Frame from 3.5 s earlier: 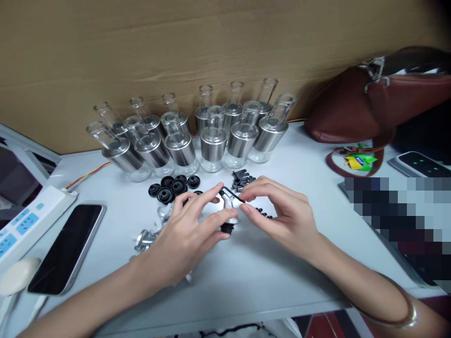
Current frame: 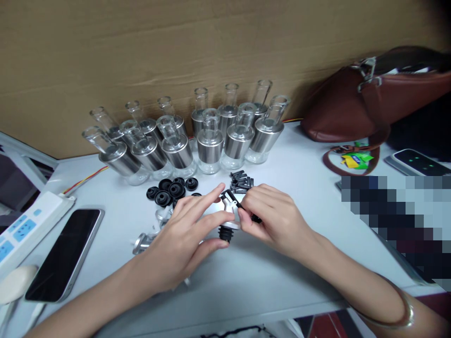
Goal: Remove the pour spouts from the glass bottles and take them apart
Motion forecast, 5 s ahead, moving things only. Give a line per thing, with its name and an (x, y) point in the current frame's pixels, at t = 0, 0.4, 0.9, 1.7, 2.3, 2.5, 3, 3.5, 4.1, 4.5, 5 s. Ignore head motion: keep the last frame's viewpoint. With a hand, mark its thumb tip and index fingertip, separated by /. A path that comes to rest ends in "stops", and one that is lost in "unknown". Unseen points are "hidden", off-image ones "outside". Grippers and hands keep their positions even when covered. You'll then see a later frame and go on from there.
silver pour spout with black flap and stopper: (229, 215) (229, 216) (227, 218) (225, 217) (229, 220) (226, 226) (228, 229) (224, 230) (236, 228) (238, 225) (244, 232)
left hand: (222, 237)/(231, 220) (223, 240)/(231, 221) (220, 235)/(226, 221) (221, 238)/(225, 220) (218, 232)/(218, 214) (215, 228)/(219, 218) (214, 230)/(220, 227) (220, 231)/(221, 224) (217, 229)/(220, 223) (216, 228)/(215, 224) (222, 235)/(220, 228)
right hand: (239, 206)/(249, 224) (239, 207)/(247, 223) (228, 245)/(244, 222) (232, 237)/(236, 222) (232, 231)/(225, 215) (234, 234)/(224, 221) (233, 235)/(223, 225) (235, 232)/(222, 227) (243, 220)/(226, 220) (229, 247)/(226, 207) (237, 238)/(235, 221)

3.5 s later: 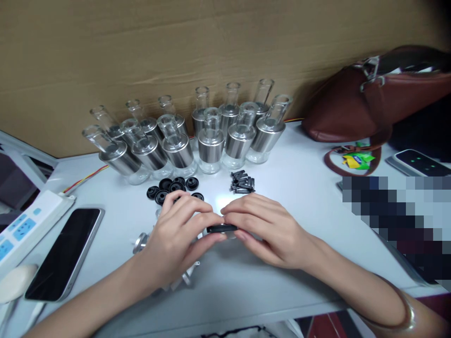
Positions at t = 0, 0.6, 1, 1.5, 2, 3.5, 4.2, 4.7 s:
silver pour spout with black flap and stopper: (225, 230) (237, 228) (239, 225) (245, 232) (247, 232) (250, 237) (246, 242) (246, 238)
left hand: (221, 232)/(222, 224) (217, 229)/(221, 223) (217, 228)/(216, 224) (223, 235)/(221, 228) (222, 235)/(224, 231) (216, 233)/(222, 230) (219, 230)/(216, 240) (223, 225)/(218, 242)
right hand: (236, 232)/(223, 227) (245, 220)/(228, 220) (230, 248)/(227, 207) (238, 239)/(236, 221) (242, 239)/(238, 225) (243, 240)/(242, 235) (236, 245)/(234, 236) (236, 241)/(236, 234)

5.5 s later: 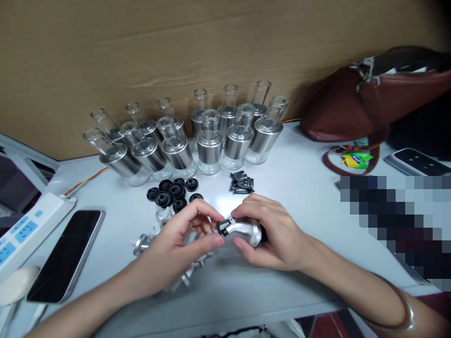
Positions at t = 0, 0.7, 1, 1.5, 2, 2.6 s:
silver pour spout with black flap and stopper: (245, 230) (237, 235) (245, 225) (275, 228) (297, 242) (292, 214)
glass bottle with steel sleeve: (120, 161) (120, 161) (120, 161) (117, 160) (155, 180) (233, 219)
left hand: (222, 234)/(219, 221) (214, 233)/(218, 229) (153, 175)/(126, 140) (134, 161)/(85, 131) unknown
right hand: (233, 238)/(233, 223) (223, 252)/(220, 220) (230, 233)/(230, 214) (267, 233)/(249, 201) (273, 231)/(259, 226) (275, 222)/(330, 182)

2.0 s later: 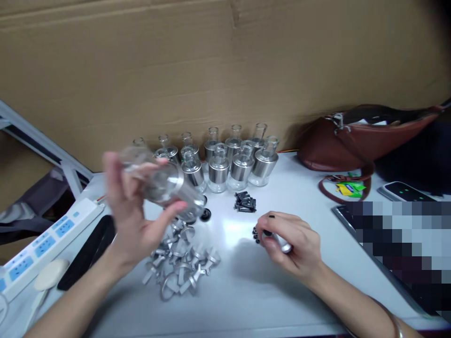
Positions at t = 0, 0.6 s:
silver pour spout with black flap and stopper: (279, 239) (275, 219)
glass bottle with steel sleeve: (176, 192) (236, 227)
right hand: (265, 235)/(253, 225) (267, 228)/(292, 197)

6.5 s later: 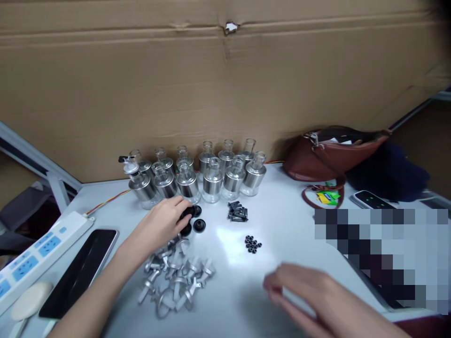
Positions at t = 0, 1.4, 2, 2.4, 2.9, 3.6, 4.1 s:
bare silver spout body: (207, 269) (207, 269) (207, 269) (207, 269) (214, 275) (215, 229) (213, 235)
left hand: (189, 214)/(191, 212) (182, 219)/(189, 214) (182, 218)/(186, 216) (185, 220)/(190, 219) (187, 222)/(193, 221) (199, 236)/(199, 228) (201, 237)/(204, 237)

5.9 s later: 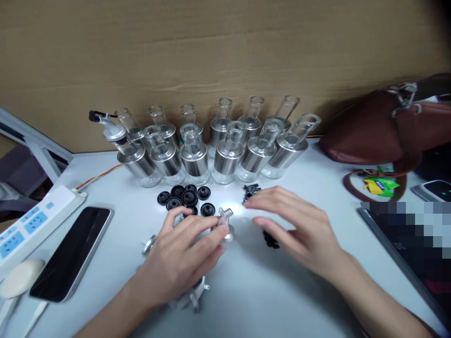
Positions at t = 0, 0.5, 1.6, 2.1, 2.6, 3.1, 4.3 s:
bare silver spout body: (225, 226) (223, 226) (224, 223) (230, 227) (234, 229) (235, 230) (238, 235)
small black spout tip: hidden (266, 229) (253, 220) (258, 216) (252, 220) (253, 223) (258, 229)
left hand: (217, 239)/(227, 232) (212, 236)/(229, 229) (216, 240)/(226, 226) (216, 243)/(232, 232) (211, 243)/(239, 237) (211, 243)/(240, 239) (216, 247)/(243, 244)
right hand: (251, 221)/(243, 216) (266, 222)/(264, 230) (257, 218)/(254, 224) (261, 216)/(253, 220) (257, 223)/(255, 219) (258, 226)/(258, 221) (261, 225)/(248, 213)

